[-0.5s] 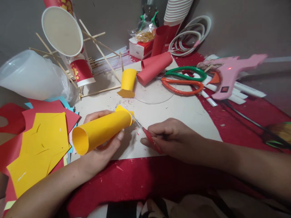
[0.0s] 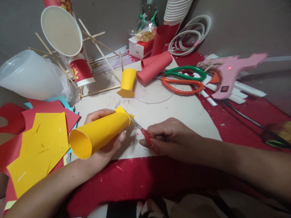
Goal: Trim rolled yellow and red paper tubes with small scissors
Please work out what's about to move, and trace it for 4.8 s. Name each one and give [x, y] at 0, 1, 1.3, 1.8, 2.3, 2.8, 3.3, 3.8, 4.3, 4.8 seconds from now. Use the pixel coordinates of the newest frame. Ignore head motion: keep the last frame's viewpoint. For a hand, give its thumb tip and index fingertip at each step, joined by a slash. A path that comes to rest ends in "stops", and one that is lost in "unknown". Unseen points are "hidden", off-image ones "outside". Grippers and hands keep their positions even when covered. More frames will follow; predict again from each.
long yellow paper tube: [100, 133] [99, 135] [100, 132] [100, 132] [100, 134] [102, 137] [102, 135] [102, 139] stops
right hand: [141, 145]/[159, 152] [143, 145]/[154, 154] [142, 143]/[158, 152] [143, 142]/[158, 152] [143, 142]/[156, 152] [143, 144]/[154, 154] [145, 140]/[158, 150] [141, 145]/[157, 153] [143, 145]/[156, 153] [143, 147]/[157, 157]

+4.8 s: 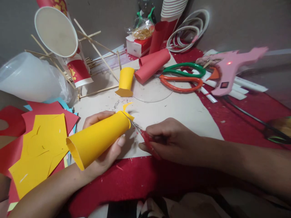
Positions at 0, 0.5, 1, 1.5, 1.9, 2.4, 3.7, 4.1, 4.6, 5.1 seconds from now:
long yellow paper tube: [99, 139] [98, 139] [97, 139] [98, 141] [98, 142] [99, 146] [102, 111] [102, 113] [100, 112] [99, 109]
small red-handled scissors: [142, 133] [142, 132] [141, 132] [141, 132] [141, 132] [141, 132] [147, 122] stops
curved yellow paper scrap: hidden hidden hidden [129, 107] [133, 105] [130, 103] [128, 143] stops
left hand: [123, 137]/[109, 116] [122, 136]/[108, 116] [119, 138]/[110, 115] [119, 140]/[112, 117] [119, 140]/[113, 117] [125, 139]/[117, 119] [107, 112]/[113, 113] [106, 111]/[109, 112] [103, 108]/[107, 112] [106, 109]/[107, 111]
right hand: [142, 146]/[156, 156] [141, 144]/[158, 154] [142, 145]/[159, 155] [141, 144]/[158, 155] [144, 144]/[158, 154] [145, 142]/[154, 152] [145, 131]/[167, 136] [143, 134]/[165, 137] [142, 133]/[157, 139] [144, 133]/[154, 138]

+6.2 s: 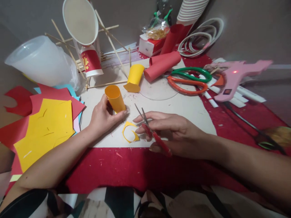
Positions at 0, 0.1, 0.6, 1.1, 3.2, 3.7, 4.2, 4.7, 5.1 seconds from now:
long yellow paper tube: [115, 99] [116, 99] [114, 99] [114, 99] [114, 100] [113, 109] [111, 105] [115, 108] [116, 107]
small red-handled scissors: [150, 130] [149, 133] [147, 129] [166, 111] outside [236, 203] [141, 112] [137, 119] [147, 110]
curved yellow paper scrap: [130, 133] [129, 133] [124, 136] [127, 130] hidden hidden hidden hidden hidden
left hand: [126, 112]/[116, 104] [126, 113]/[115, 103] [125, 111]/[115, 101] [124, 111]/[118, 99] [127, 109]/[116, 99] [120, 114]/[123, 107] [109, 97]/[118, 99] [111, 97]/[121, 99] [109, 95]/[116, 99]
right hand: [145, 148]/[141, 142] [144, 153]/[136, 144] [142, 149]/[137, 141] [155, 129]/[146, 125] outside [195, 198]/[203, 207] [140, 121]/[149, 123] [135, 130]/[144, 128] [136, 123]/[137, 121]

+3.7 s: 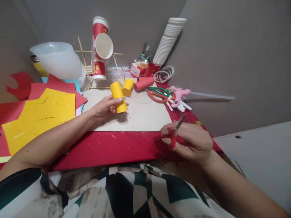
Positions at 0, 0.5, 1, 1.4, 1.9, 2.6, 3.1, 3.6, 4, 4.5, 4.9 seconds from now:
long yellow paper tube: [119, 97] [114, 98] [116, 101] [117, 101] [115, 98] [114, 98] [119, 101] [129, 110] [120, 100] [125, 97] [124, 98]
small red-handled scissors: [176, 131] [134, 104] [131, 110] [140, 99] [141, 96] [137, 95] [146, 90] [147, 89] [150, 86] [154, 86] [153, 87]
left hand: [124, 99]/[124, 99] [115, 91]/[118, 96] [116, 92]/[120, 97] [115, 90]/[117, 96] [117, 92]/[110, 93] [126, 99]/[116, 94] [130, 107]/[123, 101] [126, 115]/[126, 103] [127, 110]/[123, 106] [129, 106]/[122, 82] [133, 104]/[128, 94]
right hand: [162, 137]/[165, 140] [133, 110]/[138, 112] [129, 116]/[135, 116] [133, 106]/[132, 108] [138, 104]/[128, 105] [136, 98]/[127, 103] [140, 91]/[136, 100] [144, 89]/[140, 102] [148, 86]/[140, 99] [150, 83]/[145, 98] [147, 84]/[145, 99]

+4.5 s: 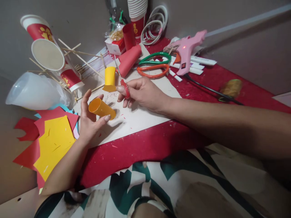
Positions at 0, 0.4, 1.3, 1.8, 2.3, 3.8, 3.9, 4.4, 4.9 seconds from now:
long yellow paper tube: [102, 109] [103, 108] [98, 111] [98, 111] [98, 111] [98, 111] [98, 111] [93, 110] [72, 144]
small red-handled scissors: [123, 82] [123, 84] [111, 130] [109, 129] [107, 126] [120, 90] [121, 89] [120, 92] [117, 114]
left hand: [111, 118]/[91, 91] [116, 110]/[108, 97] [110, 136]/[109, 119] [104, 129]/[109, 128] [100, 126]/[105, 123] [95, 122]/[79, 92] [98, 125]/[90, 93] [106, 118]/[99, 103] [103, 137]/[73, 126]
right hand: [112, 87]/[122, 101] [111, 87]/[123, 102] [115, 137]/[125, 134] [116, 135]/[120, 132] [116, 135]/[123, 133] [108, 104]/[126, 107] [109, 102]/[125, 105] [109, 107]/[127, 109] [117, 122]/[129, 119]

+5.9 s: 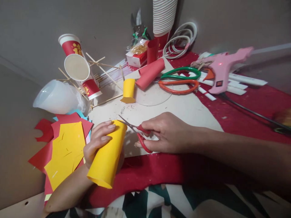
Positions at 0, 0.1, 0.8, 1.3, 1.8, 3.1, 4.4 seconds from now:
long yellow paper tube: [108, 154] [109, 155] [110, 155] [110, 153] [109, 153] [109, 148] [109, 147]
left hand: [125, 145]/[112, 141] [125, 145]/[113, 141] [122, 145]/[112, 141] [125, 146]/[113, 141] [124, 147]/[112, 139] [124, 144]/[113, 136] [123, 145]/[112, 133]
right hand: [138, 142]/[152, 139] [139, 143]/[152, 139] [139, 141]/[150, 139] [141, 140]/[156, 140] [140, 142]/[155, 141] [140, 141]/[160, 141] [141, 139]/[158, 141]

